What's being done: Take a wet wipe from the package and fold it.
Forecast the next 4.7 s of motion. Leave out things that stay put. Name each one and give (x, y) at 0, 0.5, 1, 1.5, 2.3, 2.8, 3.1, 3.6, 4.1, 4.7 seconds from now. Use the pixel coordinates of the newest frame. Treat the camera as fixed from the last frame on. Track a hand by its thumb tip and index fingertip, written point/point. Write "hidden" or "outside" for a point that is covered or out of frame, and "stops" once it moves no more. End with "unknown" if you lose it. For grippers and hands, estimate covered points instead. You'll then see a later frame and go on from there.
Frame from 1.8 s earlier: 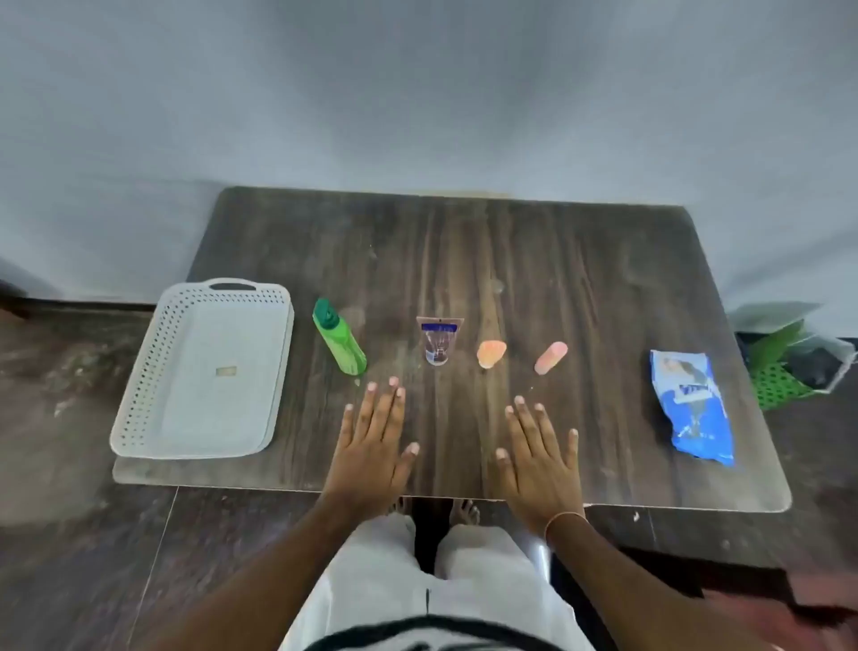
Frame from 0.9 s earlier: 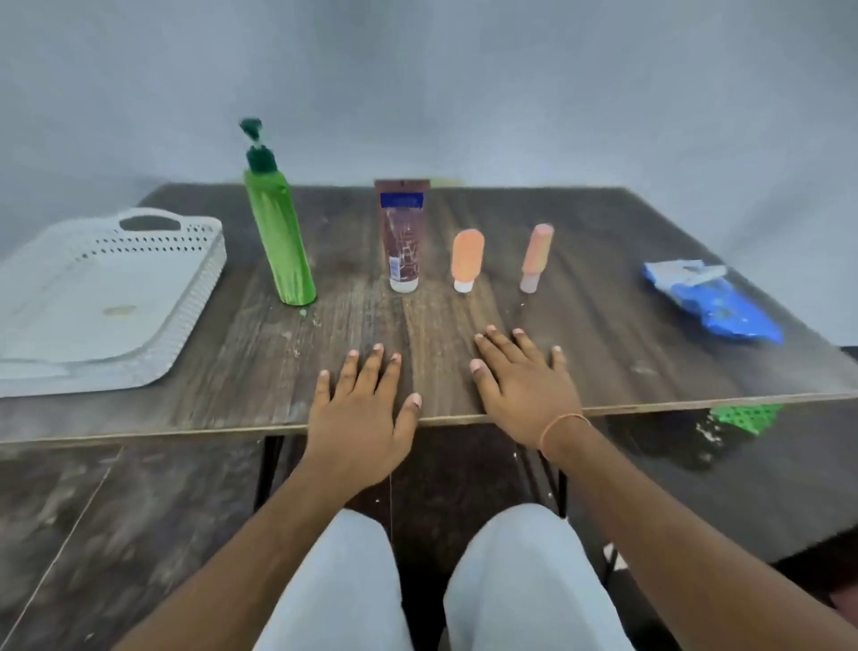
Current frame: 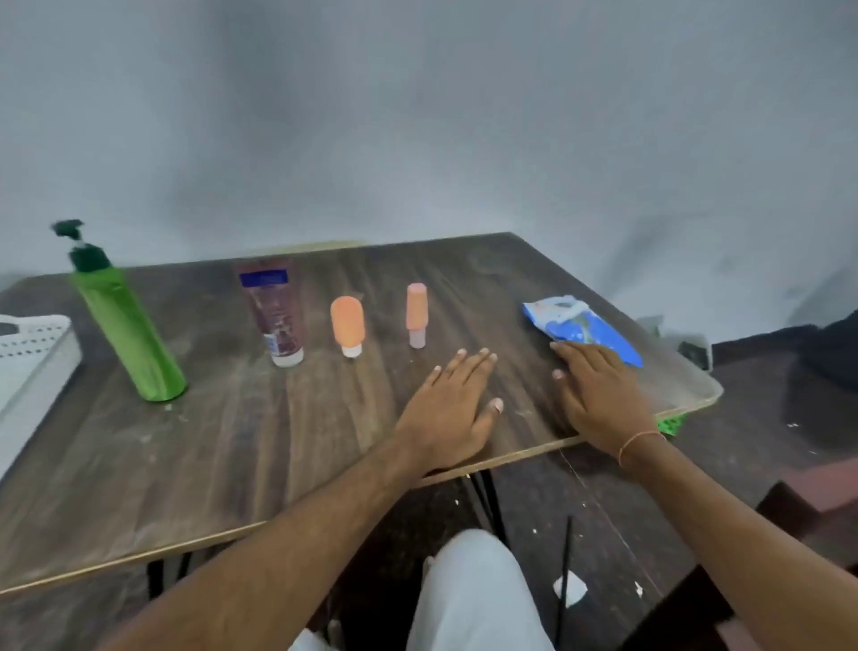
blue wet wipes package: (582, 329) (577, 331) (571, 330) (567, 330) (587, 346) (575, 330) stops
white wet wipe: hidden hidden hidden hidden (606, 316) (524, 377) (426, 410) (358, 387) (361, 402) (365, 397)
left hand: (497, 400)/(491, 353) (550, 387)/(529, 338) (595, 373)/(574, 312) (599, 371)/(587, 327) (598, 375)/(575, 312) (478, 337)/(507, 352) (417, 396)/(423, 385) (346, 384)/(341, 348) (338, 391)/(349, 374) (320, 383)/(334, 366)
right hand: (561, 376)/(556, 353) (609, 349)/(598, 340) (589, 361)/(588, 365) (591, 342)/(581, 341) (631, 296)/(619, 297) (527, 329)/(524, 334) (428, 343)/(425, 359) (359, 389)/(360, 365) (376, 391)/(369, 382) (390, 390)/(387, 391)

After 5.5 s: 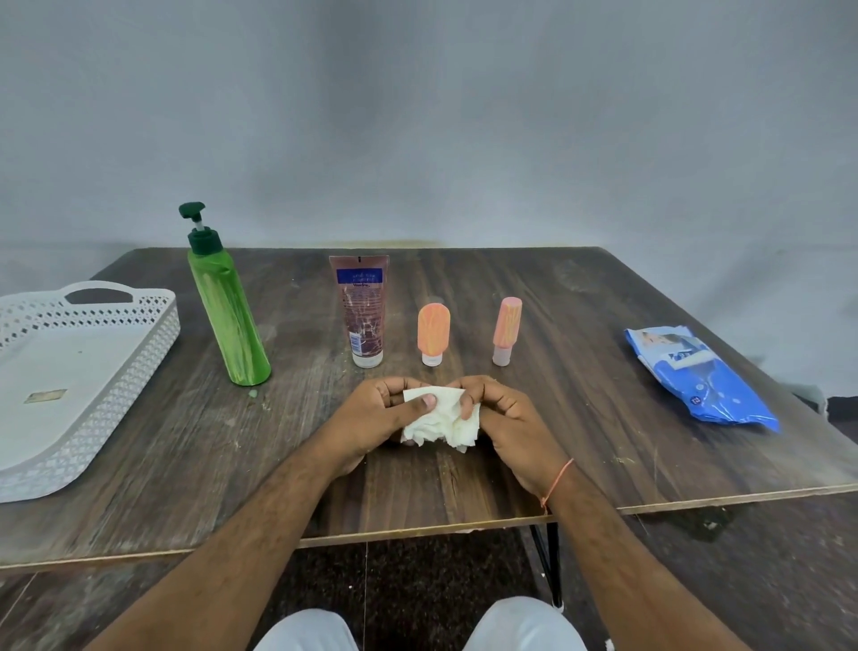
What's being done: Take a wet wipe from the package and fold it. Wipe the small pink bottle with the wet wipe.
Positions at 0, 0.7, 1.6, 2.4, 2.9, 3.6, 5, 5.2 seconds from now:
white wet wipe: (441, 416) (443, 412) (448, 404) (478, 407) (551, 397) (563, 391) (440, 397) (443, 396)
small pink bottle: (507, 330) (507, 330) (507, 330) (507, 330) (507, 330) (505, 339) (401, 374) (404, 376)
left hand: (434, 399)/(437, 394) (429, 405)/(429, 391) (436, 409)/(436, 375) (470, 420)/(465, 389) (519, 419)/(499, 349) (518, 372)/(516, 354) (400, 418)/(399, 381) (404, 419)/(403, 381)
right hand: (471, 411)/(460, 416) (471, 405)/(465, 381) (467, 393)/(467, 371) (503, 397)/(481, 394) (534, 404)/(546, 385) (542, 402)/(557, 378) (419, 396)/(426, 385) (425, 397)/(430, 387)

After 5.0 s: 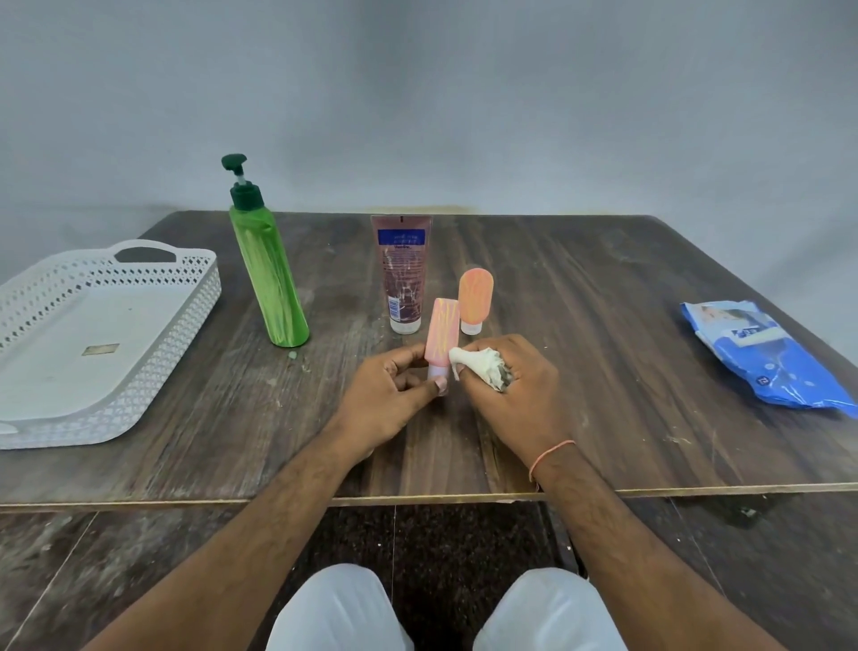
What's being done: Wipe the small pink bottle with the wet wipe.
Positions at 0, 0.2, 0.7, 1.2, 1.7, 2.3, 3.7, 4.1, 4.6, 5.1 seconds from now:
white wet wipe: (483, 365) (486, 364) (478, 375) (472, 383) (472, 383) (475, 380) (484, 370) (487, 369) (491, 364) (497, 362)
right hand: (461, 363)/(469, 352) (467, 364)/(473, 354) (453, 377)/(459, 359) (455, 380)/(458, 363) (455, 380)/(463, 368) (457, 377)/(473, 369) (464, 370)/(476, 360) (468, 368)/(479, 360) (470, 365)/(478, 351) (478, 361)/(484, 352)

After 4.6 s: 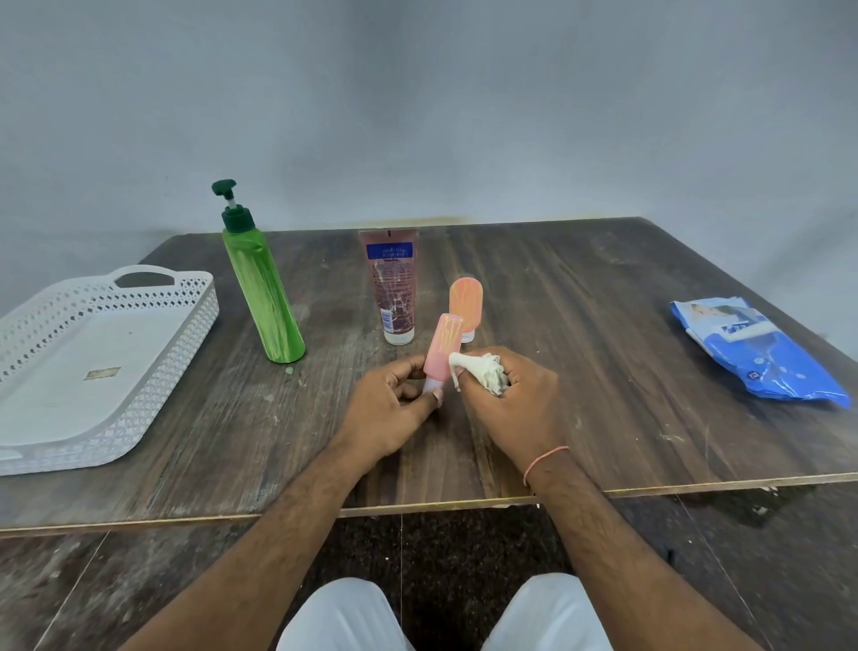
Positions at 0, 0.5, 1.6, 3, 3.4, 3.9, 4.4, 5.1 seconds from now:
white wet wipe: (481, 370) (488, 368) (496, 362) (509, 356) (512, 354) (514, 356) (513, 357) (505, 357)
right hand: (462, 372)/(468, 358) (469, 368)/(475, 359) (475, 363)/(481, 358) (487, 354)/(494, 350) (489, 352)/(496, 345) (491, 354)/(500, 349) (491, 357)/(497, 349) (483, 356)/(491, 349)

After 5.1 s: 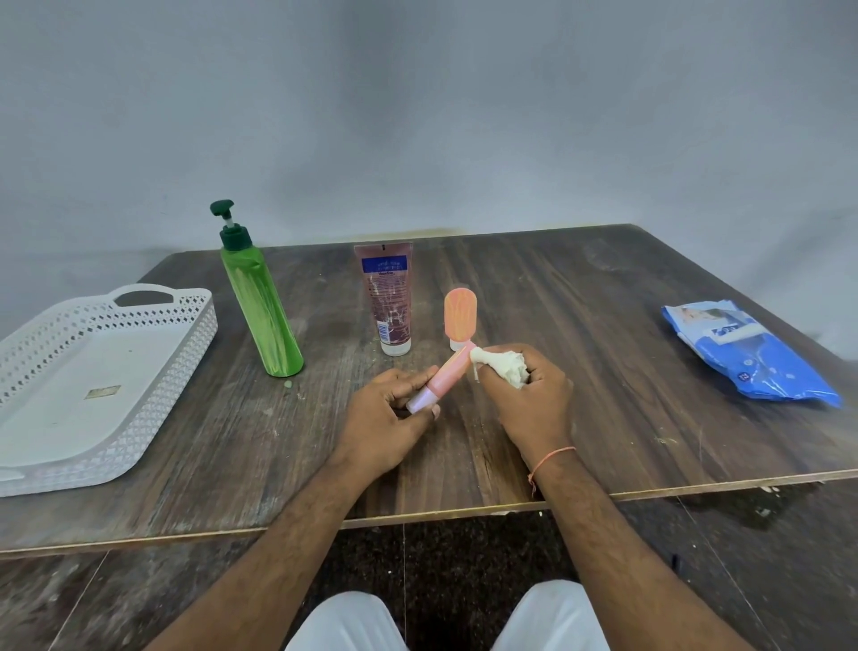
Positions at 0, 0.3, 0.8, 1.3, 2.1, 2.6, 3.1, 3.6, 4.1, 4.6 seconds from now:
white wet wipe: (500, 365) (491, 371) (489, 373) (478, 381) (483, 374) (478, 379) (476, 382) (482, 375) (464, 389) (503, 361)
right hand: (479, 365)/(486, 357) (470, 369)/(479, 365) (468, 371)/(479, 371) (455, 379)/(465, 373) (462, 373)/(469, 361) (458, 377)/(474, 375) (454, 383)/(464, 372) (468, 373)/(472, 355) (452, 391)/(449, 371) (486, 358)/(489, 342)

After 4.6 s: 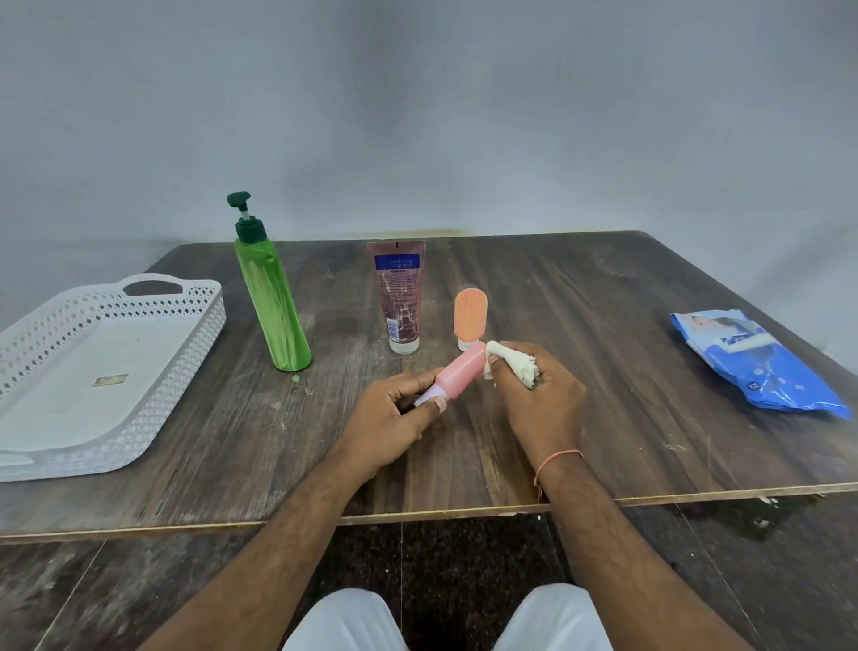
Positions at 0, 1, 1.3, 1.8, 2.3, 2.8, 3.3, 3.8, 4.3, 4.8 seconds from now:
white wet wipe: (513, 362) (459, 397) (462, 394) (476, 387) (482, 381) (481, 384) (480, 388) (474, 394) stops
small pink bottle: (456, 373) (435, 347) (444, 352) (447, 353) (433, 354) (447, 359) (446, 359) (448, 360) stops
left hand: (433, 402)/(437, 367) (419, 372)/(419, 348) (413, 367)/(429, 357) (444, 385)/(450, 376) (434, 387)/(428, 362) (443, 402)/(439, 364) stops
right hand: (496, 358)/(500, 343) (445, 400)/(447, 386) (447, 396)/(450, 382) (458, 394)/(463, 378) (464, 383)/(471, 370) (463, 386)/(465, 371) (461, 392)/(465, 377) (454, 393)/(459, 378) stops

